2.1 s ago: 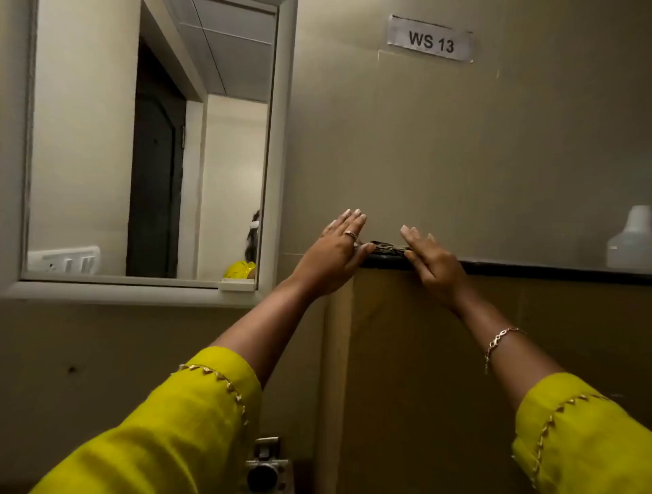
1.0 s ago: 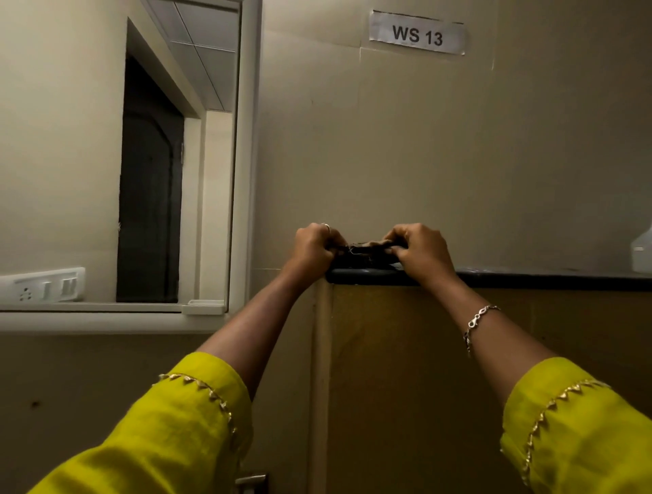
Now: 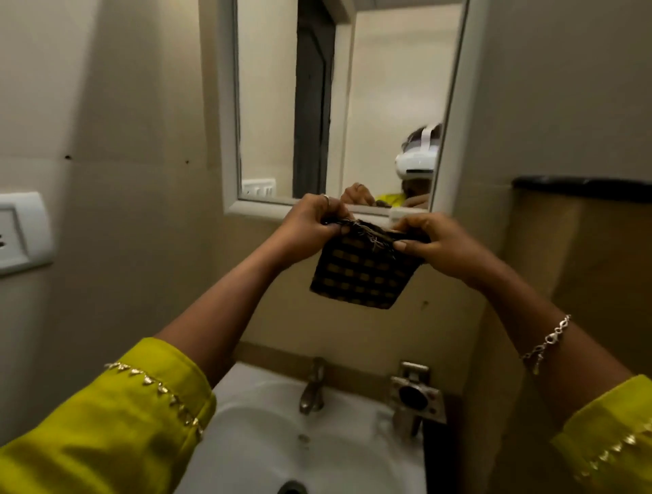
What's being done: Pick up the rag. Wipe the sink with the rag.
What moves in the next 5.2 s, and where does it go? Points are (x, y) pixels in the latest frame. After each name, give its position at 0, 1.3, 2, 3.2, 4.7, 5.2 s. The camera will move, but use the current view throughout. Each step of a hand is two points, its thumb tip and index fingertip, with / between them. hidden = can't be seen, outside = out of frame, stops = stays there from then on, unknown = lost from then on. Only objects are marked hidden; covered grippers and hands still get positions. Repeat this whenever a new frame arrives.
dark checkered rag: (364, 265) (270, 446) (279, 405) (270, 388) (267, 386) (207, 398)
left hand: (346, 225)/(356, 224) (204, 468)/(177, 433) (185, 466)/(176, 428) (193, 458)/(177, 426) (193, 451)/(176, 428) (206, 440)/(177, 432)
right hand: (393, 244)/(386, 240) (273, 442)/(267, 434) (271, 434)/(271, 400) (250, 397)/(265, 381) (246, 398)/(263, 375) (180, 417)/(190, 408)

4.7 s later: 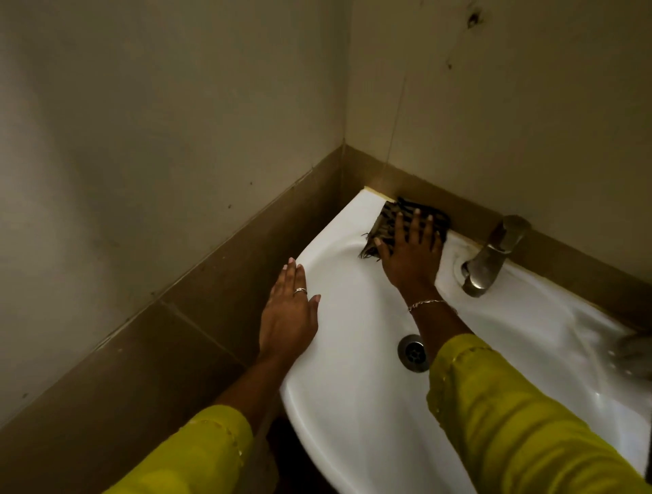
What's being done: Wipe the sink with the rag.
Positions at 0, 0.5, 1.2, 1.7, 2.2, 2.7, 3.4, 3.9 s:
dark checkered rag: (406, 230) (330, 227) (431, 254) (332, 238) (319, 263) (295, 298) (302, 373) (326, 446)
left hand: (315, 289)/(296, 257) (333, 292)/(297, 261) (323, 293)/(294, 262) (315, 287)/(290, 261) (281, 280)/(265, 266) (247, 288)/(271, 282) (287, 304)/(298, 321) (349, 370)/(332, 329)
right hand: (378, 239)/(402, 213) (299, 246)/(310, 232) (408, 278)/(424, 242) (312, 260)/(316, 243) (295, 241)/(310, 219) (247, 286)/(284, 253) (278, 376)/(284, 329) (306, 457)/(301, 394)

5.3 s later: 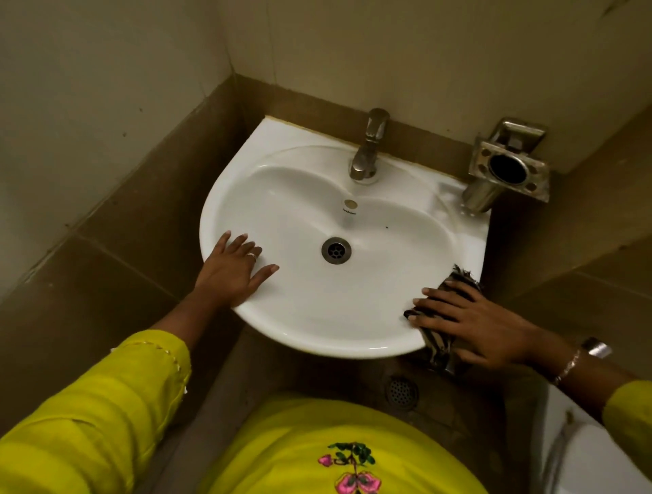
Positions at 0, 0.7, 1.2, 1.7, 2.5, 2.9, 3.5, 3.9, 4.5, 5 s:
dark checkered rag: (448, 321) (446, 298) (464, 263) (462, 227) (419, 189) (391, 193) (339, 173) (321, 165) (251, 192) (238, 207)
left hand: (278, 269)/(255, 248) (277, 262)/(254, 245) (276, 265)/(260, 236) (275, 249)/(254, 241) (273, 244)/(253, 245) (272, 242)/(253, 241) (265, 231)/(247, 225) (251, 219)/(227, 205) (235, 213)/(210, 198) (231, 218)/(206, 195)
right hand: (446, 343)/(409, 309) (428, 301)/(449, 275) (445, 267)/(473, 234) (445, 235)/(466, 221) (390, 181)/(413, 176) (361, 197)/(377, 180) (314, 176)/(329, 146) (294, 174)/(301, 140) (237, 195)/(241, 165) (211, 210)/(221, 183)

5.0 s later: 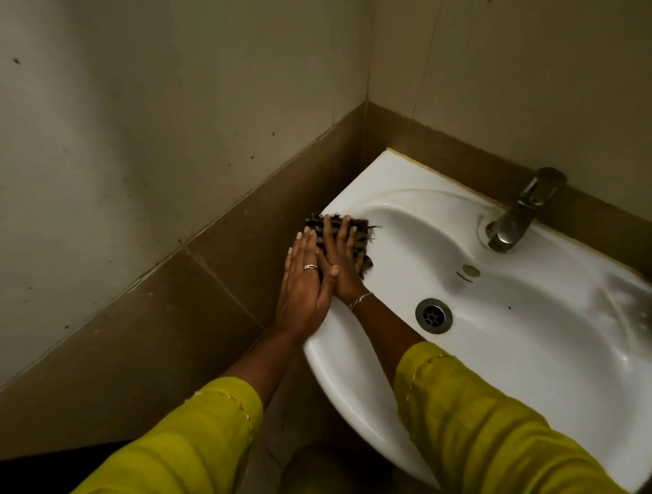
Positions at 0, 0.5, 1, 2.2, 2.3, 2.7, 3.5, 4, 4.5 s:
dark checkered rag: (339, 245) (335, 298) (337, 338) (386, 402) (391, 404) (388, 410) (557, 421) (523, 323) (515, 331)
left hand: (334, 264)/(312, 229) (334, 265)/(328, 244) (347, 264)/(350, 261) (366, 289)/(340, 264) (366, 295)/(340, 265) (363, 292)/(337, 266) (354, 287)/(334, 266) stops
right hand: (312, 245)/(326, 215) (308, 303)/(313, 275) (315, 351)/(317, 308) (368, 396)/(362, 362) (373, 394)/(372, 371) (373, 394)/(371, 368) (559, 434)/(518, 384) (550, 350)/(511, 308) (535, 358)/(511, 326)

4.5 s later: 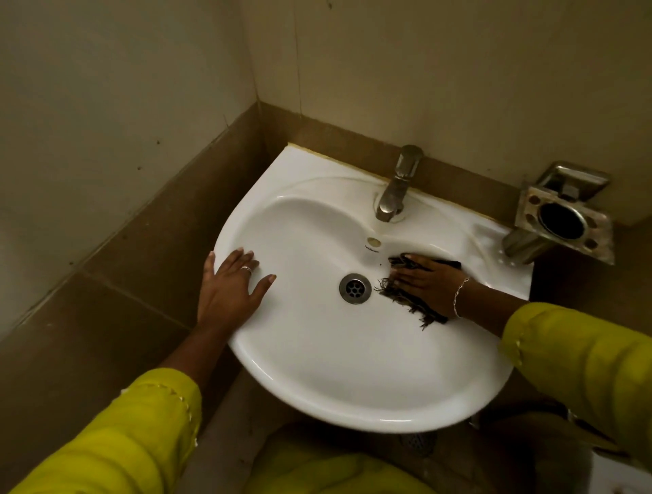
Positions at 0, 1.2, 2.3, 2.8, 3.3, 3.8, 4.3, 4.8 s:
dark checkered rag: (421, 286) (268, 312) (338, 250) (293, 260) (285, 268) (295, 337) (383, 371) (435, 296)
left hand: (272, 275)/(253, 260) (248, 259)/(245, 235) (266, 263)/(243, 239) (261, 259)/(243, 237) (260, 259)/(244, 237) (259, 262)/(242, 238) stops
right hand: (437, 305)/(417, 283) (252, 313)/(244, 286) (332, 266)/(328, 241) (283, 273)/(277, 247) (262, 277)/(268, 248) (280, 354)/(268, 321) (370, 388)/(348, 360) (429, 314)/(434, 310)

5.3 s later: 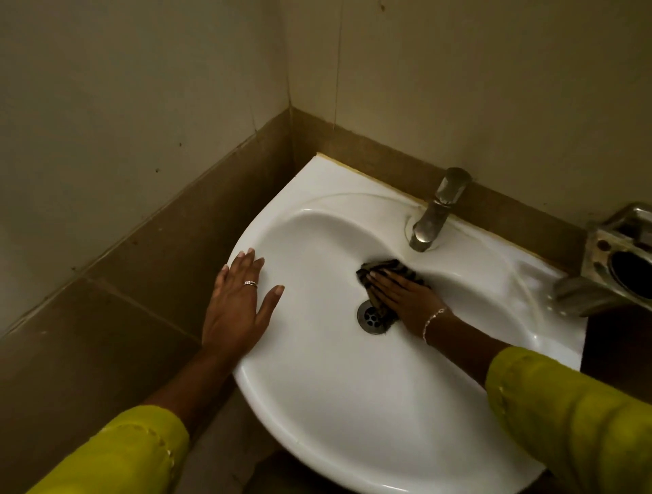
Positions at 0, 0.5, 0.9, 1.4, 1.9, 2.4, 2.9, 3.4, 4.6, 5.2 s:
dark checkered rag: (390, 290) (428, 316) (421, 377) (326, 362) (326, 266) (351, 293) (338, 343) (407, 333) (390, 302) (375, 269)
left hand: (279, 285)/(260, 255) (279, 285)/(261, 257) (280, 285)/(261, 258) (280, 282)/(263, 256) (280, 282)/(263, 254) (282, 280)/(264, 259) (282, 282)/(264, 259) (282, 281)/(264, 263) stops
right hand: (406, 307)/(382, 289) (439, 337)/(416, 320) (410, 380)/(389, 349) (313, 371)/(297, 342) (321, 287)/(307, 256) (329, 332)/(336, 296) (326, 349)/(317, 321) (404, 351)/(385, 346) (384, 297)/(386, 269) (400, 334)/(375, 300)

